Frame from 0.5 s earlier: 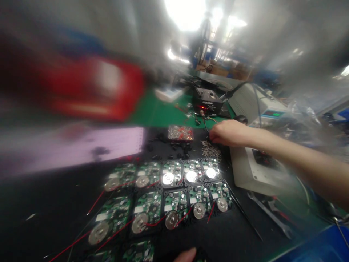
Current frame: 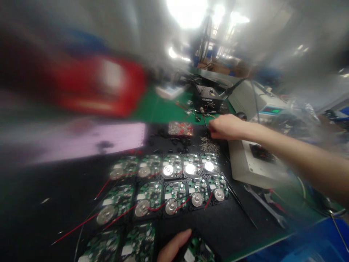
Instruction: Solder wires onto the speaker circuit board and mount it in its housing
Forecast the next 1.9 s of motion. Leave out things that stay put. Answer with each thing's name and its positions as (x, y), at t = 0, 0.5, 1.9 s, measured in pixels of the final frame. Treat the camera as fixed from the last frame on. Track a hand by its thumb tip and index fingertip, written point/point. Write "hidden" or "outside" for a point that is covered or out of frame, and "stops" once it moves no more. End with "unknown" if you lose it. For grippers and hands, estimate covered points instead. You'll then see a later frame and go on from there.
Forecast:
right hand: (213, 135)/(216, 132) (238, 246)/(224, 245) outside

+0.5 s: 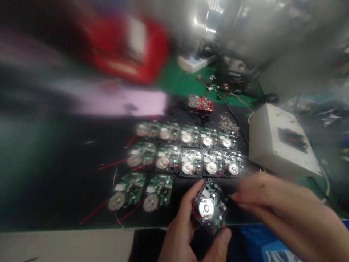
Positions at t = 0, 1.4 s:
right hand: (246, 207)/(235, 202) (235, 220)/(232, 220)

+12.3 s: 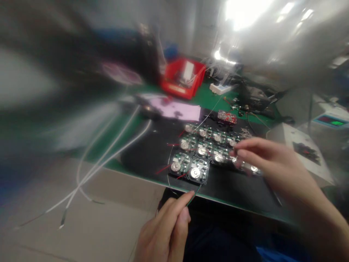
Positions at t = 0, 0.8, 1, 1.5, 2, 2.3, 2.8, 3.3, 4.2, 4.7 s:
white cable with colored wire ends: (188, 203) (213, 218) (207, 222) (198, 225) (197, 219) (196, 228) (199, 228) (206, 238) (151, 213) (135, 199)
small black cable grommet: hidden (218, 213) (213, 214) (208, 215) (203, 216) (204, 222) (208, 225) hidden hidden hidden
left hand: (186, 216)/(194, 197) (206, 228)/(213, 212) (209, 236)/(211, 208) (203, 231)/(206, 204) (191, 226)/(201, 220) (186, 235)/(196, 227) (190, 234)/(202, 233) (194, 249)/(205, 235) (143, 227)/(152, 215) (132, 210)/(138, 196)
right hand: (236, 150)/(234, 149) (221, 213)/(217, 213) (216, 215)/(212, 217) (216, 212)/(210, 214) (204, 217)/(200, 217) (197, 232)/(196, 243) (219, 234)/(210, 229) (215, 241)/(210, 244) (227, 164)/(221, 163) (214, 115)/(215, 117)

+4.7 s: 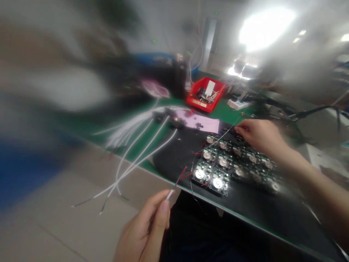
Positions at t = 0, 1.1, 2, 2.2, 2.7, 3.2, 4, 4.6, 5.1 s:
white cable with colored wire ends: (170, 195) (183, 210) (203, 226) (203, 227) (210, 227) (210, 232) (215, 230) (185, 200) (192, 209)
small black cable nut: hidden (211, 146) (233, 207) (233, 214) (221, 227) (218, 232) hidden hidden hidden
left hand: (169, 204)/(170, 194) (177, 218)/(184, 209) (193, 228)/(202, 216) (193, 229)/(202, 217) (201, 232)/(212, 217) (201, 234)/(213, 229) (205, 238)/(212, 222) (182, 210)/(185, 204) unknown
right hand: (235, 129)/(236, 130) (214, 147)/(210, 143) (235, 213)/(229, 205) (234, 216)/(228, 212) (219, 237)/(217, 228) (225, 244)/(218, 235) (225, 237)/(220, 240) (217, 133)/(216, 135) (206, 129)/(210, 127)

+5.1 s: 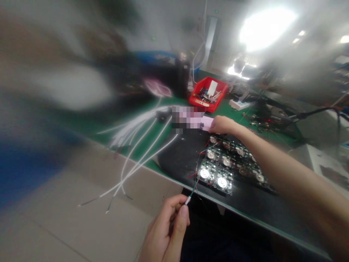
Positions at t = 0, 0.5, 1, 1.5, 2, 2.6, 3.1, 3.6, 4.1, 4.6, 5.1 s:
white cable with colored wire ends: (199, 208) (208, 218) (230, 227) (230, 227) (238, 237) (245, 244) (244, 247) (252, 258) (247, 252) (245, 255) (241, 248)
small red ring: hidden hidden (257, 208) (252, 217) (248, 237) (250, 244) (253, 249) (254, 252) (255, 254) (250, 251) (246, 248)
right hand: (209, 129)/(213, 127) (241, 183)/(238, 178) (261, 214)/(254, 204) (255, 219)/(251, 214) (252, 244)/(250, 245) (261, 252)/(258, 261) (261, 260)/outside outside (263, 261)/outside outside (256, 254)/(256, 254)

